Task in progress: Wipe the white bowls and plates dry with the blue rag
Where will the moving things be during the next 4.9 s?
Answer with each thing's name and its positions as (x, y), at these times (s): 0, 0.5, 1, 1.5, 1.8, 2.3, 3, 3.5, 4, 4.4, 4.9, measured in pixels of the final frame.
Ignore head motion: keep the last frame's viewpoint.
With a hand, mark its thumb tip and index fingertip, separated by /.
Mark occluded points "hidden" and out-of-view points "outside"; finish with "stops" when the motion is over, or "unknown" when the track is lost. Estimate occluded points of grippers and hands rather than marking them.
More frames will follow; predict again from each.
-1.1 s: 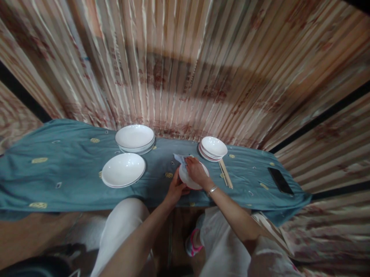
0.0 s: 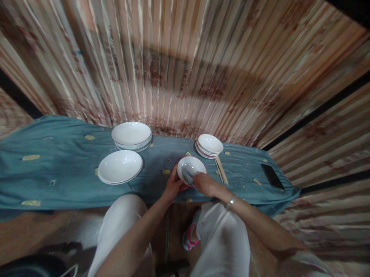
blue rag: (188, 175) (178, 165) (192, 162) (184, 163) (180, 166) (192, 170) (191, 181) (201, 190) (216, 176) (220, 153) (215, 155)
white bowl with red rim: (191, 171) (192, 171) (191, 170) (192, 170) (192, 170) (191, 170) (191, 170) (193, 169) (211, 155) (217, 138) (211, 142)
left hand: (187, 179)/(177, 165) (186, 180)/(177, 165) (187, 179)/(177, 164) (186, 180)/(179, 164) (186, 179)/(177, 165) (187, 180)/(177, 165) (187, 179)/(177, 165) (189, 178)/(177, 164) (207, 169)/(192, 150) (214, 151)/(200, 138) (202, 170)/(193, 157)
right hand: (195, 183)/(194, 187) (182, 168)/(176, 161) (197, 160)/(195, 161) (188, 165)/(185, 155) (183, 173)/(177, 167) (197, 176)/(195, 178) (190, 178)/(191, 184) (204, 178)/(206, 186) (220, 166)/(217, 164) (226, 146)/(223, 149) (221, 148)/(219, 151)

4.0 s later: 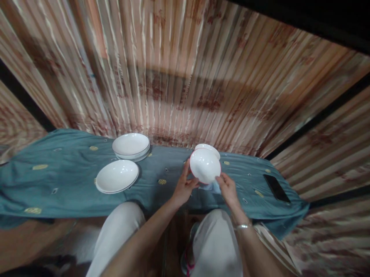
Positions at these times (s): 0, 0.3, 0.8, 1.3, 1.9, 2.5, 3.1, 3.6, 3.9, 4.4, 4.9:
blue rag: (212, 187) (217, 163) (213, 165) (206, 178) (137, 194) (132, 195) (144, 193) (184, 196) (194, 189) (174, 177) (169, 177)
white bowl with red rim: (205, 165) (212, 148) (208, 152) stops
white bowl with pink floral pattern: (117, 175) (117, 175) (117, 175) (117, 175) (118, 177) (114, 178) (127, 172) (175, 177) stops
left hand: (200, 179)/(187, 160) (208, 161)/(196, 148) (197, 180)/(190, 167) (165, 180)/(161, 167) (106, 185)/(100, 176) unknown
right hand: (215, 177)/(213, 175) (222, 156)/(220, 159) (218, 158)/(217, 161) (209, 168)/(209, 167) (133, 179)/(138, 168) (130, 180)/(135, 167) (148, 178)/(150, 165) (187, 182)/(188, 175) (199, 176)/(199, 173) (182, 179)/(176, 172) (172, 185)/(164, 179)

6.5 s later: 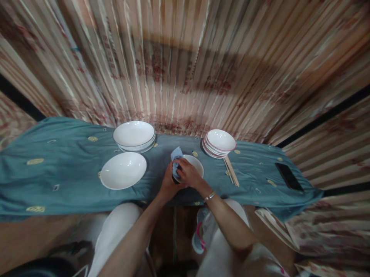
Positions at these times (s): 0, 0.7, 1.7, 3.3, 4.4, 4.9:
blue rag: (176, 162) (193, 160) (171, 169) (174, 161) (198, 172) (190, 162)
right hand: (178, 170)/(172, 162) (197, 159)/(196, 158) (178, 176)/(170, 175) (176, 165)/(171, 159) (203, 174)/(202, 176) (199, 163)/(195, 163)

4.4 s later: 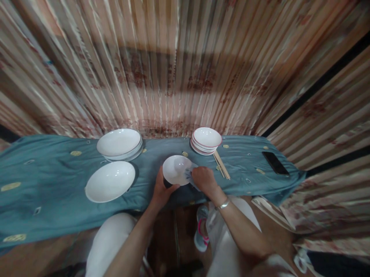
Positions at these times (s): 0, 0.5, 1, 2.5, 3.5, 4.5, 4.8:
blue rag: (189, 172) (180, 164) (170, 164) (171, 171) (188, 165) (171, 161) (176, 172)
right hand: (194, 173)/(194, 175) (188, 163)/(185, 163) (169, 168)/(166, 165) (172, 174)/(166, 171) (194, 165)/(195, 167) (173, 169)/(169, 165) (178, 177)/(174, 179)

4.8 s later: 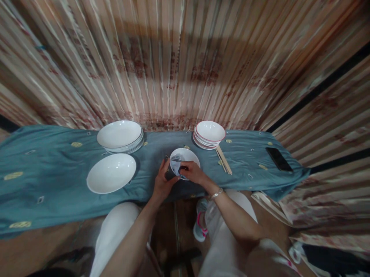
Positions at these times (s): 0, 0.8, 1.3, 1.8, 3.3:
blue rag: (177, 166) (182, 160) (189, 157) (187, 173) (191, 155)
left hand: (178, 176)/(170, 159) (180, 177)/(173, 159) (181, 176)/(173, 158) (183, 177)/(177, 159) (170, 169)/(168, 158)
right hand: (179, 171)/(175, 172) (183, 168)/(175, 162) (191, 162)/(189, 164) (186, 175)/(180, 176) (197, 164)/(191, 162)

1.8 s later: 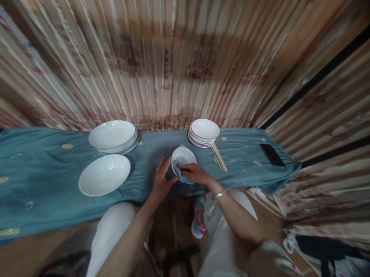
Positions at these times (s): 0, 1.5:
blue rag: (182, 172) (186, 153)
left hand: (178, 176)/(173, 158) (165, 168)/(163, 157)
right hand: (182, 173)/(176, 175) (192, 162)/(186, 161)

